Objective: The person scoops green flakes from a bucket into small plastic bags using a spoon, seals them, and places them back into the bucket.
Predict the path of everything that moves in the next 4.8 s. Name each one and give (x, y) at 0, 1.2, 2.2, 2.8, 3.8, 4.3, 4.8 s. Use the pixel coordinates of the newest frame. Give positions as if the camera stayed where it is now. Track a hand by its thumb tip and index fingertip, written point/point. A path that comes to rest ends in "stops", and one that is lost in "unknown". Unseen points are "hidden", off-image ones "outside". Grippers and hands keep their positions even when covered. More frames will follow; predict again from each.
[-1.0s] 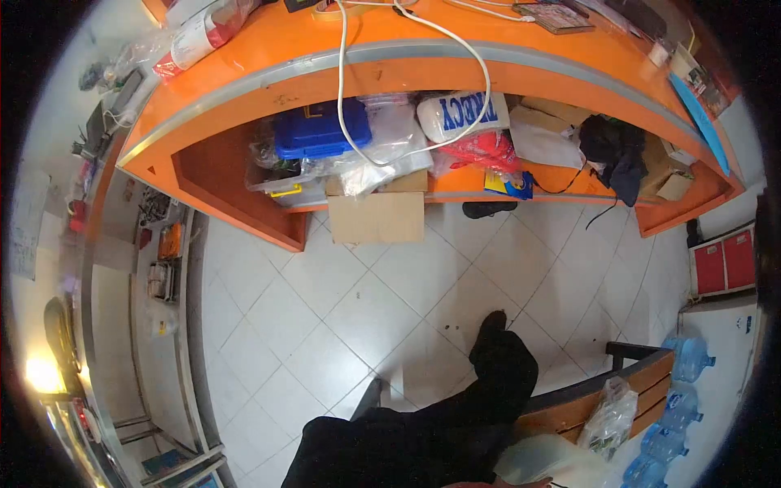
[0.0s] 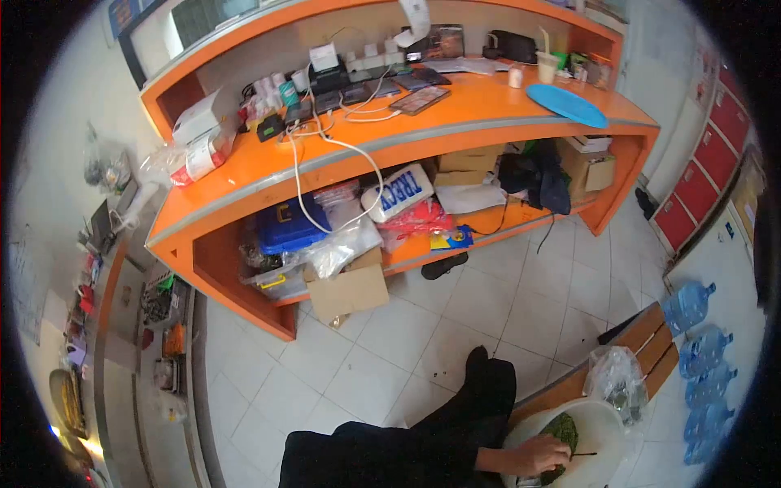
black long-handled spoon: hidden (546, 439) (521, 456) (532, 425) (542, 434) (563, 440) (580, 445)
bunch of small clear plastic bags: hidden outside outside outside (583, 480) outside outside
small clear zip bag: hidden outside outside outside (575, 475) (588, 481) (584, 477)

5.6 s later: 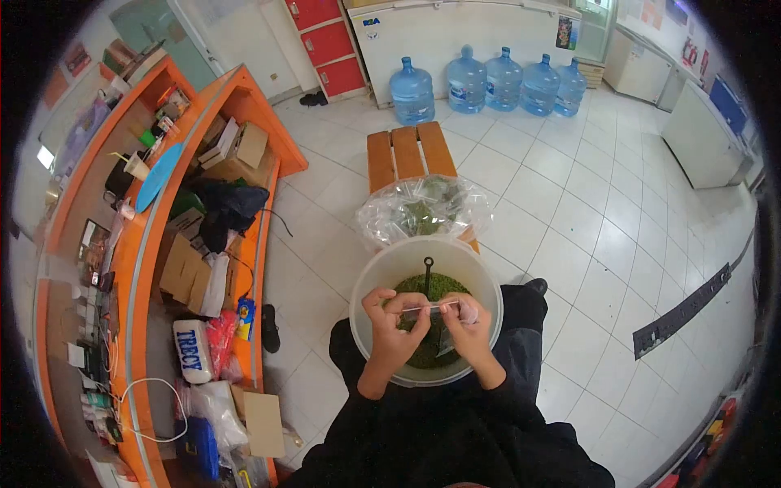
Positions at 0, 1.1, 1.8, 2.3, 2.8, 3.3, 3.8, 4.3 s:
black long-handled spoon: (427, 285) (427, 285) (427, 285) (427, 285) (427, 285) (427, 285) (427, 298) (433, 312)
bunch of small clear plastic bags: (467, 314) (474, 304) (453, 315) (480, 323) (436, 332) (438, 344) (496, 314) (482, 320)
small clear zip bag: (434, 317) (444, 338) hidden hidden hidden hidden hidden hidden
small clear zip bag: hidden hidden hidden (403, 311) (417, 335) (434, 325) (475, 304) (465, 310)
left hand: (427, 310)/(395, 293) (439, 330)/(436, 321) (395, 322)/(382, 293) (399, 333)/(376, 326) (405, 340)/(384, 331) (424, 344)/(424, 328) (435, 282)/(421, 273) (442, 315)/(440, 315)
right hand: (442, 306)/(441, 301) (488, 285)/(474, 291) (426, 331)/(428, 313) (452, 307)/(463, 296) (425, 337)/(430, 329) (432, 352)/(432, 326) (463, 316)/(479, 285) (456, 322)/(471, 292)

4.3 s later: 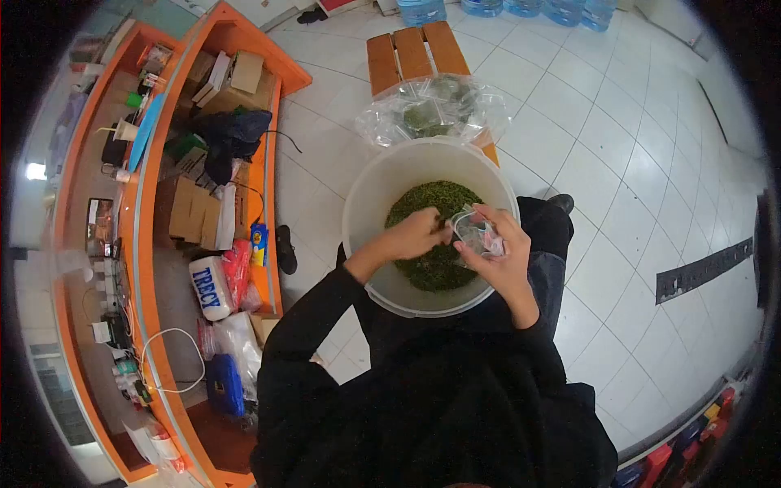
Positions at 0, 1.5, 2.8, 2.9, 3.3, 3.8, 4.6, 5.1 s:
black long-handled spoon: (437, 228) (376, 248) (452, 233) stops
bunch of small clear plastic bags: (492, 244) (484, 245) (468, 260) (475, 252) (468, 259) (465, 275) (489, 245) (443, 258)
small clear zip bag: (471, 229) (460, 230) (428, 254) (430, 264) (424, 274) (426, 278) hidden hidden
left hand: (448, 233)/(446, 231) (351, 226)/(362, 234) (410, 267)/(412, 259) (402, 266)/(403, 258) (405, 270)/(379, 261) (428, 270)/(398, 255) (469, 230)/(472, 211) (426, 252)/(429, 236)
right hand: (459, 244)/(478, 207) (452, 248)/(467, 207) (432, 265)/(445, 235) (440, 257)/(450, 239) (440, 253)/(446, 253) (440, 267)/(443, 260) (492, 223)/(478, 196) (429, 251)/(419, 234)

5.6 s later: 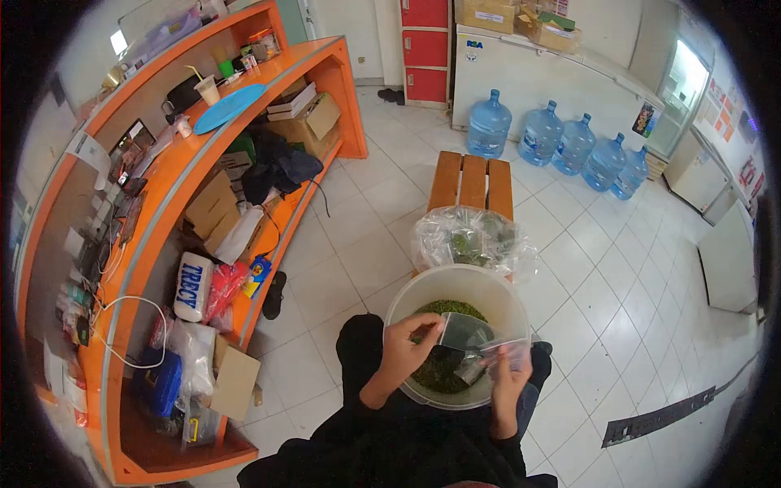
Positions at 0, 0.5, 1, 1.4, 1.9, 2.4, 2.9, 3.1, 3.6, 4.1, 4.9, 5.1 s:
black long-handled spoon: (485, 346) (485, 346) (485, 346) (485, 346) (485, 346) (485, 346) (485, 346) (485, 346) (482, 344) (474, 336) (455, 350) (449, 355)
bunch of small clear plastic bags: (510, 354) (481, 378) (475, 362) (467, 367) (473, 366) (474, 366) (467, 373) (462, 374) (535, 356) (527, 356) (519, 358) (517, 359)
small clear zip bag: (464, 332) (436, 331) (456, 344) (456, 360) (462, 350) (475, 352) (469, 349) (467, 356) (523, 346) (511, 346) (502, 348) (502, 347)
left hand: (441, 327)/(441, 322) (438, 352)/(425, 340) (446, 360)/(431, 362) (454, 362)/(453, 356) (450, 358)/(435, 359) (451, 357)/(438, 357) (448, 371)/(450, 354) (446, 374)/(451, 357) (482, 338)/(484, 323) (474, 347)/(465, 340) (449, 369)/(436, 367) (456, 365)/(449, 366)
right hand: (503, 348)/(502, 346) (458, 376)/(470, 369) (467, 360)/(472, 354) (453, 368)/(461, 359) (459, 370)/(470, 364) (462, 365)/(470, 363) (452, 376)/(464, 352) (454, 382)/(463, 344) (503, 357)/(529, 331) (498, 356)/(521, 333) (491, 353)/(515, 333) (490, 355)/(513, 333)

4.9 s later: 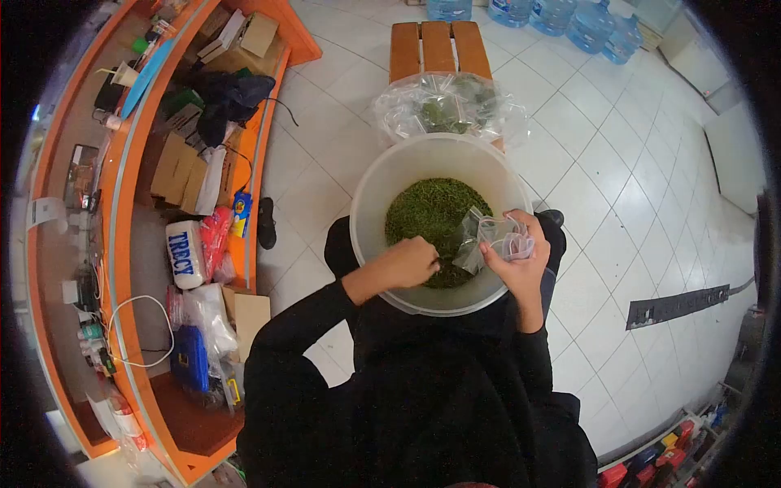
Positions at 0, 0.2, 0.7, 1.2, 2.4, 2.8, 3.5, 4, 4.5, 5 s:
black long-handled spoon: (442, 242) (434, 249) (392, 251) (356, 222) (459, 234) stops
bunch of small clear plastic bags: (519, 246) (516, 248) (512, 249) (486, 250) (500, 265) (492, 269) (508, 252) (486, 249) (515, 288) (455, 258)
small clear zip bag: (495, 234) (495, 234) (492, 231) (468, 242) (457, 255) (442, 268) (455, 96) hidden hidden hidden
small clear zip bag: hidden hidden hidden hidden hidden hidden hidden hidden (420, 216) (432, 235)
left hand: (440, 265)/(425, 265) (445, 260)/(438, 262) (389, 233)/(392, 244) (319, 202)/(336, 211) (439, 265)/(440, 257) (428, 260)/(392, 236) (458, 106)/(447, 98) (467, 245)/(474, 230) (394, 217)/(386, 202) (425, 247)/(405, 243)
right hand: (482, 243)/(509, 214) (481, 245)/(507, 214) (479, 244)/(502, 213) (466, 261)/(477, 222) (461, 262)/(472, 238) (458, 259)/(461, 254) (508, 235)/(500, 218) (477, 238)/(473, 230) (480, 254)/(486, 251) (441, 255)/(449, 254)

